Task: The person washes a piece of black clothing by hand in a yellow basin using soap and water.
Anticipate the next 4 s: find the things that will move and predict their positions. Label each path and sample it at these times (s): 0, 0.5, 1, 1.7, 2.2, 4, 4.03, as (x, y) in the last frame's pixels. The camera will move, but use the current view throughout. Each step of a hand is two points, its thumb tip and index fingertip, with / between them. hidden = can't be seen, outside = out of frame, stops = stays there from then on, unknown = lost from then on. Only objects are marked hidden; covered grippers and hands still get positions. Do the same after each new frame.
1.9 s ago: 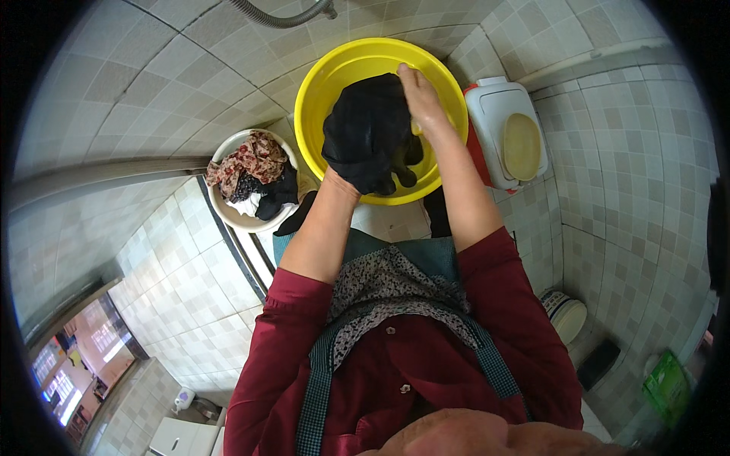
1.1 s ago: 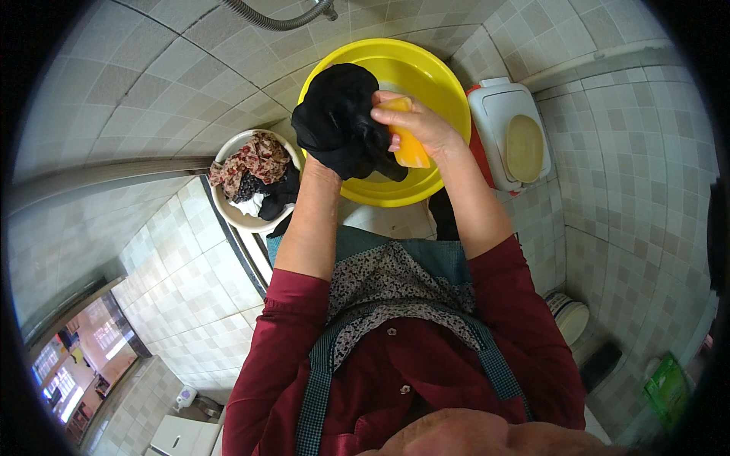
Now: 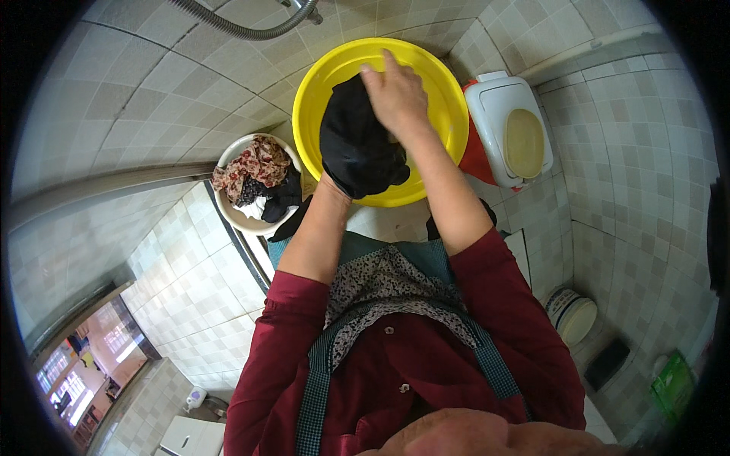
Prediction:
black garment with white lettering: (357, 137) (332, 128) (358, 131) (397, 94) (382, 101) (362, 112) (363, 112)
yellow-orange soap bar: hidden hidden (427, 108) (435, 84) (320, 138) (351, 173) (354, 172)
left hand: (391, 128)/(387, 106) (374, 129)/(367, 106) (384, 141)/(384, 115) (367, 116)/(367, 118) (299, 94)/(341, 67) (319, 92)/(359, 87) (323, 92)/(362, 88)
right hand: (362, 70)/(385, 55) (357, 94)/(369, 73) (399, 95)/(392, 70) (409, 91)/(411, 67) (304, 163)/(296, 116) (334, 180)/(329, 159) (332, 176)/(327, 151)

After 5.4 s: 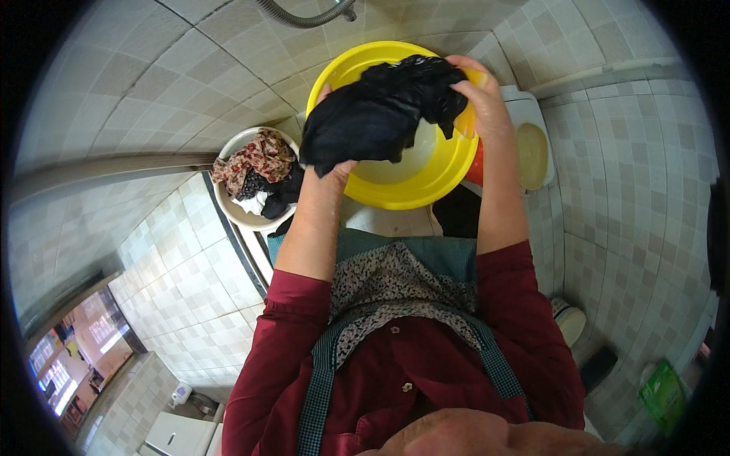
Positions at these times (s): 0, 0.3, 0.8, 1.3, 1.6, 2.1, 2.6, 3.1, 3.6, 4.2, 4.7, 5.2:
black garment with white lettering: (379, 112) (382, 104) (378, 80) (386, 111) (385, 144) (391, 126) (387, 117) (380, 117) (370, 113) (394, 118) (388, 110) (382, 114)
yellow-orange soap bar: (467, 108) (428, 99) (353, 133) (429, 123) (382, 103) (446, 98) (488, 125) (523, 151) (527, 156) stops
left hand: (324, 88)/(352, 80) (342, 88)/(381, 86) (351, 92)/(388, 86) (383, 106)/(379, 92) (381, 108)/(371, 90) (364, 89)/(385, 88) (355, 81)/(387, 79) (347, 84)/(378, 76) (326, 82)/(351, 69) (387, 114)/(393, 102) (373, 111)/(390, 98) (365, 109)/(378, 103)
right hand: (452, 83)/(449, 60) (410, 107)/(407, 75) (337, 150)/(332, 109) (426, 64)/(417, 72) (372, 105)/(372, 69) (441, 62)/(426, 64) (480, 89)/(470, 84) (520, 135)/(540, 127) (413, 104)/(392, 103) (354, 166)/(362, 151) (365, 136)/(372, 121) (363, 142)/(373, 141)

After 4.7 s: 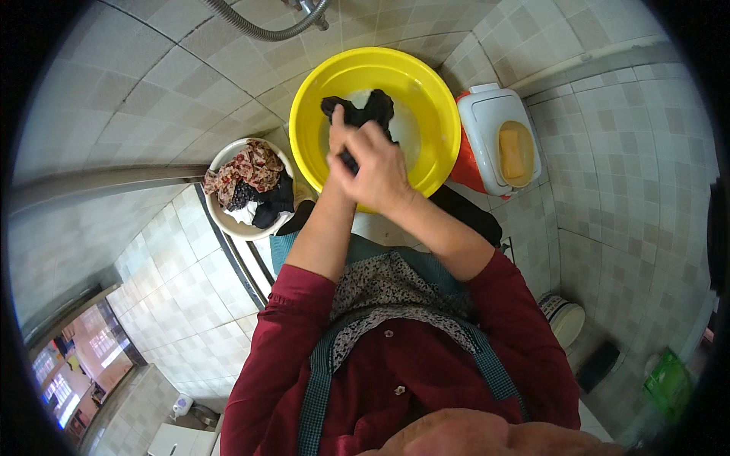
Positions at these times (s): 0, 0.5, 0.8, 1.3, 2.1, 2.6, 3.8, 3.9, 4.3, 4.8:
black garment with white lettering: (367, 115) (362, 119) (395, 138) (390, 125) (412, 150) (378, 148) (403, 121) (405, 122) (373, 117) (358, 120)
left hand: (353, 117)/(370, 103) (347, 116)/(361, 109) (369, 106)/(393, 113) (344, 106)/(362, 94) (358, 132)/(350, 123) (348, 121)/(377, 126) (374, 121)/(353, 109) (374, 126)/(348, 113) (346, 104)/(378, 110) (313, 104)/(335, 91)
right hand: (344, 141)/(351, 126) (343, 147)/(352, 146) (417, 73)/(417, 78) (424, 120)/(416, 112) (473, 127)/(467, 108) (381, 180)/(375, 156) (438, 81)/(426, 75) (440, 80)/(427, 74) (378, 149)/(368, 117) (399, 161)/(397, 147)

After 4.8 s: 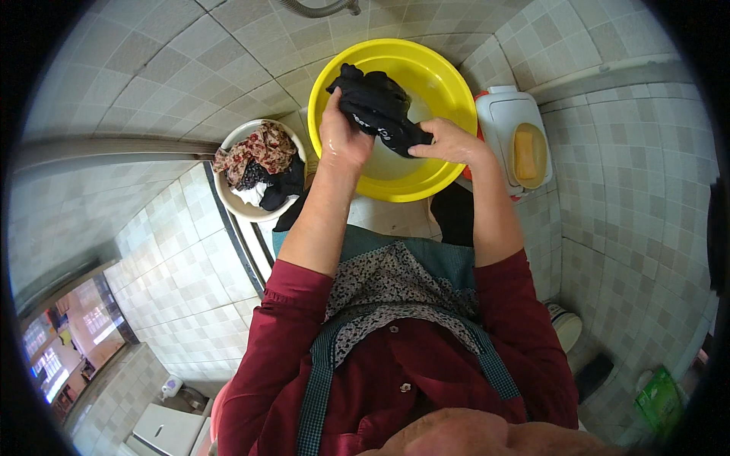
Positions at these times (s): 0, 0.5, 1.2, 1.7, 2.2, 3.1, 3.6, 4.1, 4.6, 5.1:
black garment with white lettering: (379, 107) (404, 100) (384, 108) (378, 116) (398, 107) (386, 94) (386, 93) (365, 127) (366, 120) (381, 113)
left hand: (336, 87)/(359, 76) (346, 89)/(365, 85) (369, 105)/(383, 101) (377, 104)/(398, 102) (366, 82)/(373, 77) (332, 90)/(349, 76) (335, 78)/(354, 67) (369, 108)/(368, 100) (356, 91)/(379, 98) (371, 99)/(388, 100)
right hand: (415, 151)/(414, 138) (465, 76)/(447, 66) (360, 139)/(368, 133) (380, 105)/(389, 105) (421, 86)/(412, 84) (440, 69)/(428, 69) (413, 86)/(400, 81) (342, 180)/(345, 161) (357, 156)/(369, 138) (382, 99)/(396, 91)

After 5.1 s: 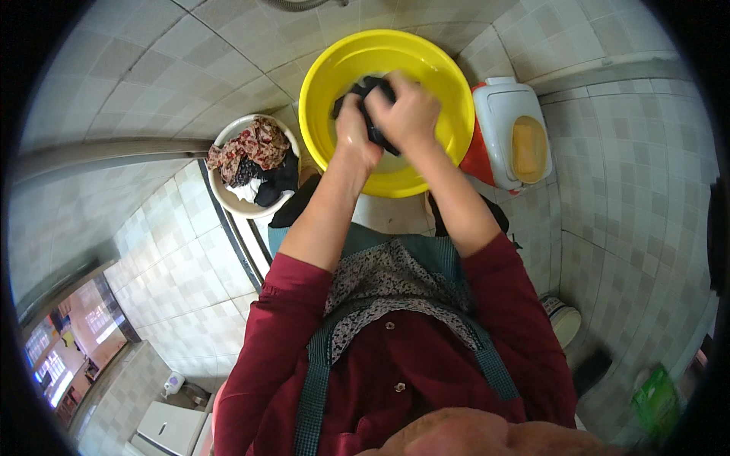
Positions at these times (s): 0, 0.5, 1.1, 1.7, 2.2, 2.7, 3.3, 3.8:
black garment with white lettering: (372, 108) (403, 98) (427, 89) (432, 96) (414, 87) (401, 114) (419, 120) (433, 95)
left hand: (362, 93)/(379, 94) (351, 76)/(378, 73) (388, 94)/(374, 70) (406, 121)/(391, 84) (362, 76)/(367, 73) (395, 91)/(397, 91) (416, 120)/(408, 100) (407, 136)/(393, 113)
right hand: (373, 94)/(387, 85) (406, 96)/(413, 74) (483, 50)/(448, 39) (475, 58)/(431, 46) (490, 54)/(485, 50) (405, 72)/(420, 70) (421, 104)/(409, 78) (459, 66)/(457, 64)

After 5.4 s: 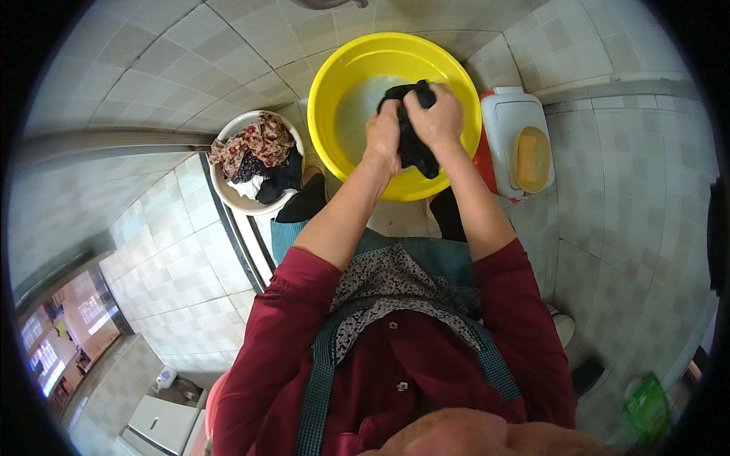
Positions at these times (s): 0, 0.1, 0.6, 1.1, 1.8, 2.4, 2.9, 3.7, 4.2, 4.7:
black garment with white lettering: (411, 128) (382, 114) (412, 110) (399, 128) (385, 124) (381, 138) (389, 140) (373, 119) (394, 109) (410, 122)
left hand: (392, 98)/(402, 101) (372, 95)/(387, 97) (390, 104)/(401, 115) (384, 127)/(401, 126) (371, 137)/(366, 151) (354, 131)/(375, 130) (370, 130)/(383, 125) (368, 87)/(387, 93) (377, 92)/(402, 93) (407, 86)/(416, 93)
right hand: (405, 96)/(416, 96) (367, 144)/(388, 132) (426, 93)/(429, 88) (401, 114)/(416, 108) (404, 115)/(411, 95) (376, 133)/(379, 125) (375, 117)/(388, 107) (374, 162)/(370, 148) (401, 134)/(402, 106) (520, 152)/(535, 130)

